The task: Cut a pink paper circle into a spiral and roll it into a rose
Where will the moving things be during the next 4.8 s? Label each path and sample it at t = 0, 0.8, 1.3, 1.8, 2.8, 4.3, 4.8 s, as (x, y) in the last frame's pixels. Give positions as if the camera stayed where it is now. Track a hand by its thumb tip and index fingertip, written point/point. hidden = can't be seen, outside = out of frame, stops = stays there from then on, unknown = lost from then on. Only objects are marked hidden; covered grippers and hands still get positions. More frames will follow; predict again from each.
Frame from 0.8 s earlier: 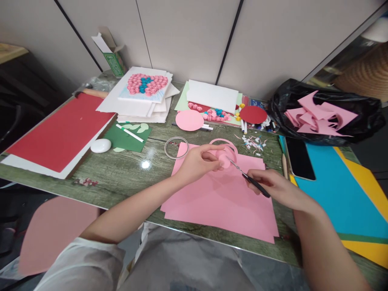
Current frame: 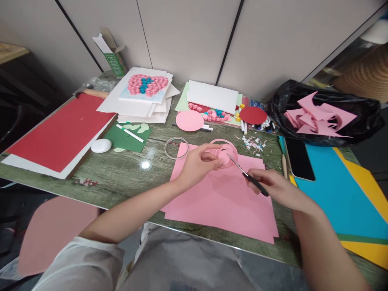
left hand: (224, 162)/(222, 149) (224, 164)/(224, 145) (224, 160)/(221, 142) (221, 157)/(218, 140) (227, 164)/(227, 157) (226, 163)/(222, 147) (224, 165)/(223, 142)

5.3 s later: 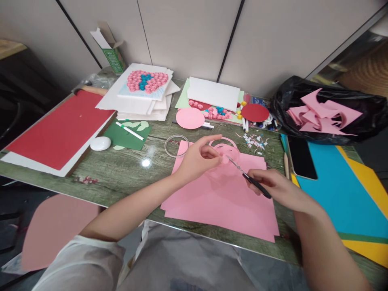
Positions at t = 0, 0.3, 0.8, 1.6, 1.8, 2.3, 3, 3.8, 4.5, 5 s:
black-handled scissors: (248, 177) (248, 177) (247, 178) (260, 165) (263, 162) (269, 162) (283, 150) stops
pink paper spiral: (224, 158) (223, 158) (222, 159) (224, 150) (224, 149) (231, 160) stops
left hand: (224, 160)/(222, 137) (225, 159)/(221, 135) (220, 159)/(221, 135) (218, 148)/(216, 134) (218, 146)/(215, 135) (229, 161)/(227, 151) (229, 155)/(228, 153) (230, 165)/(231, 159) (231, 163)/(227, 147) (227, 160)/(224, 159)

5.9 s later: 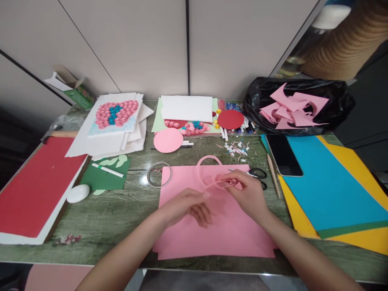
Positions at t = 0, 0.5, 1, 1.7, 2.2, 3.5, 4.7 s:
pink paper spiral: (215, 183) (210, 208) (215, 210) (207, 200) (197, 203) (201, 205) (200, 200)
left hand: (209, 191)/(214, 212) (210, 197)/(219, 195) (214, 211)/(216, 193) (206, 202)/(205, 189) (198, 206)/(203, 185) (198, 201)/(199, 182) (199, 193)/(202, 187)
right hand: (224, 181)/(221, 181) (222, 228)/(212, 230) (227, 205)/(218, 199) (215, 161)/(215, 162) (222, 174)/(224, 177) (218, 189)/(222, 190) (210, 179)/(206, 179)

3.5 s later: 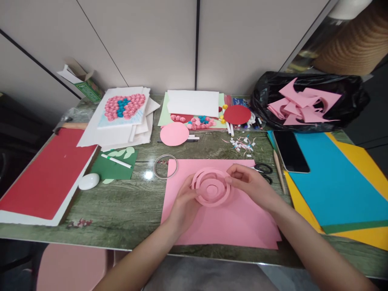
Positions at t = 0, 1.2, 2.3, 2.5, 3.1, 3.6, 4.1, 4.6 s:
roll of tape: (166, 167) (166, 167) (166, 167) (166, 167) (163, 166) (199, 176) (200, 179) (198, 176)
left hand: (204, 190)/(206, 173) (205, 184)/(207, 178) (154, 204)/(160, 189) (135, 198)/(141, 184) (168, 179)/(172, 177) (200, 191)/(206, 187) (203, 195)/(208, 190) (201, 193)/(205, 187)
right hand: (224, 179)/(228, 181) (216, 170)/(211, 171) (219, 211)/(211, 186) (223, 208)/(215, 185) (223, 190)/(217, 171) (215, 186)/(210, 173) (216, 184)/(213, 181) (216, 187)/(215, 182)

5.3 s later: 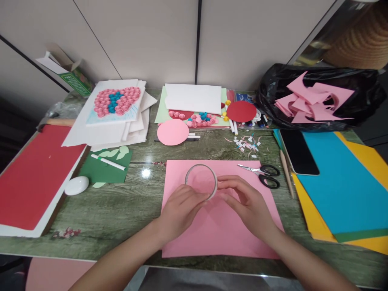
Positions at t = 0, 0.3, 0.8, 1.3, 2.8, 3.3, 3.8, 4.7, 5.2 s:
roll of tape: (201, 183) (203, 185) (202, 184) (199, 183) (174, 174) stops
small white tape piece: hidden hidden hidden hidden (222, 184) (223, 186) (224, 188) (208, 207) (215, 215)
left hand: (204, 204)/(211, 197) (204, 206)/(213, 200) (205, 204)/(212, 198) (203, 202)/(210, 196) (179, 195)/(184, 186) (209, 211)/(215, 195) (211, 212)/(217, 200) (208, 213)/(205, 214) (208, 224)/(215, 221)
right hand: (221, 194)/(218, 189) (220, 194)/(222, 193) (221, 195)/(216, 181) (224, 192)/(218, 176) (231, 183)/(222, 184) (229, 191)/(215, 186) (230, 189)/(221, 189) (234, 207)/(219, 193) (223, 211)/(220, 211)

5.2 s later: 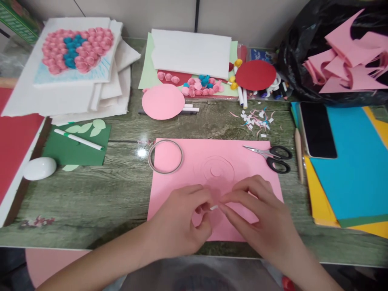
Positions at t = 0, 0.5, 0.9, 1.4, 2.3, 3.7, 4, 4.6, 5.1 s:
small white tape piece: (214, 208) (236, 224) (223, 171) (217, 170) stops
left hand: (205, 217)/(213, 215) (203, 202)/(214, 189) (202, 191)/(212, 177) (203, 193)/(212, 177) (203, 193)/(212, 177) (202, 191)/(213, 176) stops
right hand: (225, 203)/(221, 204) (243, 232)/(238, 231) (227, 171)/(229, 178) (221, 169)/(219, 175) (221, 170)/(219, 174) (221, 170)/(219, 173) (222, 168)/(220, 174) (223, 166)/(229, 182) (224, 164)/(226, 178)

